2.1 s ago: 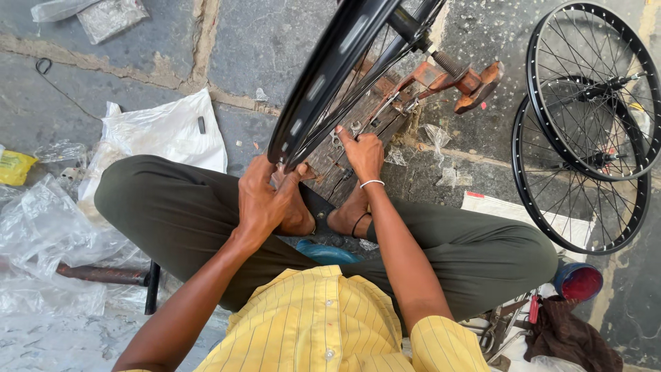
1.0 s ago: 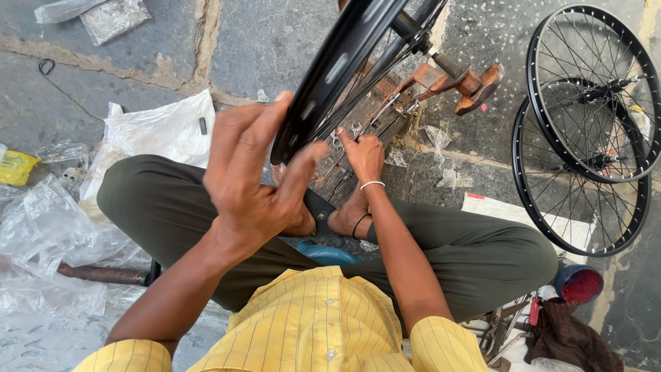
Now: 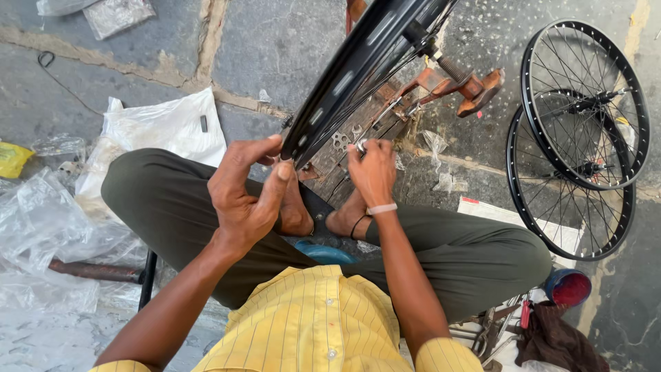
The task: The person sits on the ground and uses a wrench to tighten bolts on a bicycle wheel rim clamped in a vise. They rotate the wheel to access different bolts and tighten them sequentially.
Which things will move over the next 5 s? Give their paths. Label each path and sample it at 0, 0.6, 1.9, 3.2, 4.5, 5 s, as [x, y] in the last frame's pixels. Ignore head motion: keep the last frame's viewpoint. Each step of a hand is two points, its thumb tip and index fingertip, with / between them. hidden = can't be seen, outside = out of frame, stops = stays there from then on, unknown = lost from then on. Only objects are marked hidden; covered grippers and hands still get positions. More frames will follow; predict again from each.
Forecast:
black spoked bicycle wheel: [370, 62] [409, 67] [363, 104] [389, 94] [407, 64] [380, 86]
small metal spoke wrench: hidden [387, 113] hidden [315, 191] hidden hidden
left hand: [291, 169]/[280, 142] [328, 180]/[313, 125] [325, 188]/[307, 170] [299, 168]/[297, 177] [318, 191]/[310, 183] [308, 156]/[310, 150]
right hand: [346, 145]/[365, 150] [370, 145]/[401, 113] [321, 191]/[326, 176] [307, 196]/[316, 185] [306, 199]/[302, 192] [319, 187]/[325, 175]

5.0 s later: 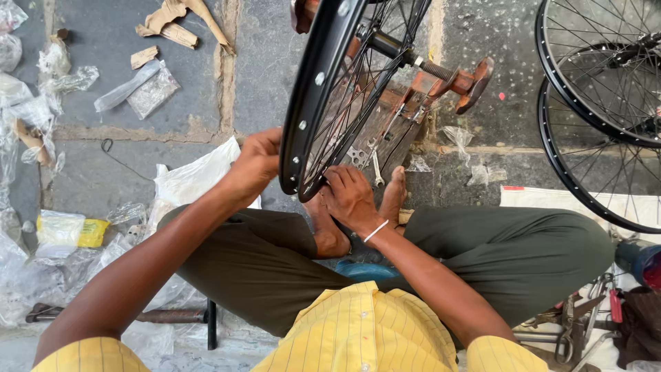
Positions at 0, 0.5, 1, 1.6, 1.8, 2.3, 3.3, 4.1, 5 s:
black spoked bicycle wheel: [356, 72] [359, 75] [364, 77] [385, 46] [390, 41] [408, 50] [390, 45] [411, 45] [369, 67]
left hand: [299, 156]/[300, 149] [320, 174]/[315, 175] [326, 176]/[321, 193] [311, 172]/[327, 180] [304, 172]/[332, 173] [339, 188]/[318, 175] [337, 184]/[312, 169] [319, 163]/[352, 175] [299, 154]/[304, 131]
right hand: [324, 185]/[327, 172] [320, 193]/[324, 183] [322, 201]/[329, 192] [320, 207]/[327, 201] [319, 207]/[329, 203] [327, 202]/[332, 192] [332, 184]/[337, 175] [316, 219]/[326, 213] [338, 138]/[336, 122]

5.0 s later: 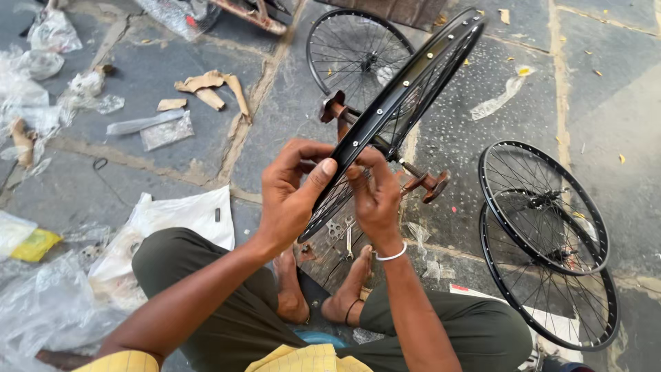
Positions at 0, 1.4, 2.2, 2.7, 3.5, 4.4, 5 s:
black spoked bicycle wheel: [384, 126] [359, 152] [362, 150] [367, 131] [365, 148] [372, 131] [377, 146]
left hand: [328, 164]/[331, 154] [292, 228]/[291, 221] [313, 226]/[303, 218] [324, 169]/[311, 141] [311, 229]/[301, 223] [289, 178]/[307, 173] [320, 216]/[300, 209]
right hand: [349, 168]/[348, 159] [335, 209]/[353, 232] [336, 210]/[354, 231] [339, 211]/[355, 233] [339, 209]/[354, 232] [325, 195]/[326, 183] [306, 231]/[311, 219]

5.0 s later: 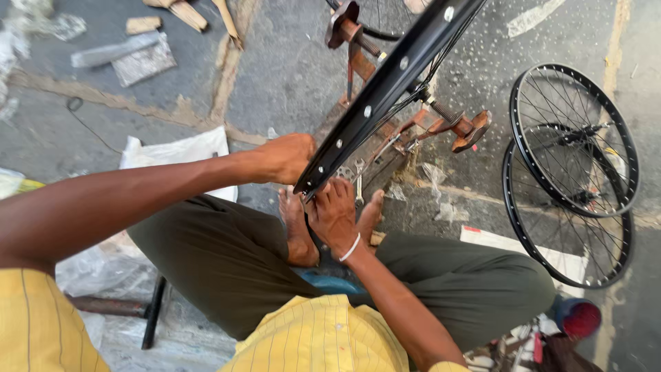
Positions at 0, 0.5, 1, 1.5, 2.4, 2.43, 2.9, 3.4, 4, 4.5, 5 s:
black spoked bicycle wheel: [390, 91] [409, 96] [405, 89] [395, 86] [418, 82] [418, 82] [405, 89] [408, 83] [416, 86] [410, 90] [410, 88]
left hand: [323, 180]/[301, 172] [310, 165]/[328, 176] [324, 208]/[306, 191] [317, 199]/[293, 190] [322, 176]/[324, 181] [323, 177]/[324, 181] [333, 192]/[322, 142] [342, 185]/[317, 130] [350, 186]/[331, 133] [350, 184]/[328, 119] [344, 187]/[331, 144]
right hand: [309, 196]/[314, 183] [304, 208]/[306, 194] [312, 212]/[315, 197] [310, 209]/[314, 192] [327, 204]/[338, 185] [330, 201]/[341, 184] [327, 184]/[327, 174] [342, 153]/[352, 130] [337, 143]/[356, 129] [343, 161]/[351, 132] [344, 167]/[333, 129]

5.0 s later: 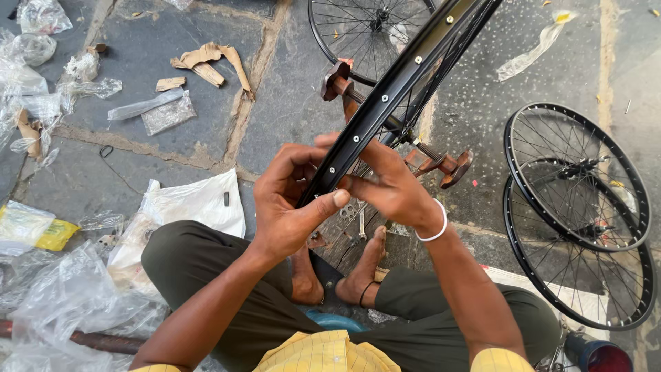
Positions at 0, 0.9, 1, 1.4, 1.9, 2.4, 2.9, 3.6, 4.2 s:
black spoked bicycle wheel: [398, 109] [385, 114] [367, 126] [358, 142] [359, 145] [358, 148] [357, 146] [358, 139] [358, 139]
small metal spoke wrench: hidden [408, 142] [402, 164] hidden hidden hidden hidden hidden hidden
left hand: [344, 195]/[332, 159] [362, 165]/[344, 118] [292, 185]/[302, 173] [262, 201]/[263, 198] [298, 227]/[298, 219] [295, 226]/[295, 207] [312, 231]/[303, 214] [310, 212]/[295, 204] [320, 209]/[309, 196]
right hand: [344, 180]/[333, 146] [403, 158]/[402, 151] [398, 174]/[392, 178] [340, 199]/[357, 217] [340, 199]/[363, 222] stops

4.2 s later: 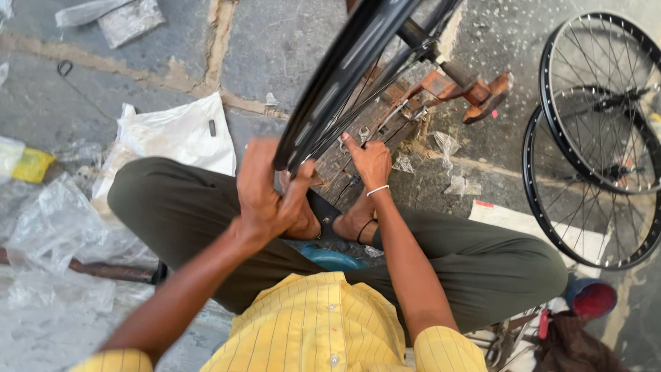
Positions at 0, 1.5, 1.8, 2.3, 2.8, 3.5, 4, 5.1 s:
black spoked bicycle wheel: [364, 67] [409, 39] [411, 37] [411, 32] [409, 38] [411, 33] [427, 24] outside
small metal spoke wrench: hidden [360, 97] hidden hidden hidden [380, 103] [382, 103] hidden
left hand: [314, 163]/[300, 146] [342, 147]/[313, 83] [341, 152]/[319, 86] [345, 150]/[329, 105] [345, 148]/[324, 98] [285, 129]/[292, 85] [303, 130]/[308, 111] [326, 122]/[317, 133]
right hand: [344, 137]/[364, 161] [349, 114]/[349, 74] [342, 123]/[348, 80] [348, 118]/[352, 84] [334, 128]/[344, 77] [374, 131]/[407, 96] [363, 116]/[377, 93] [357, 87]/[339, 106]

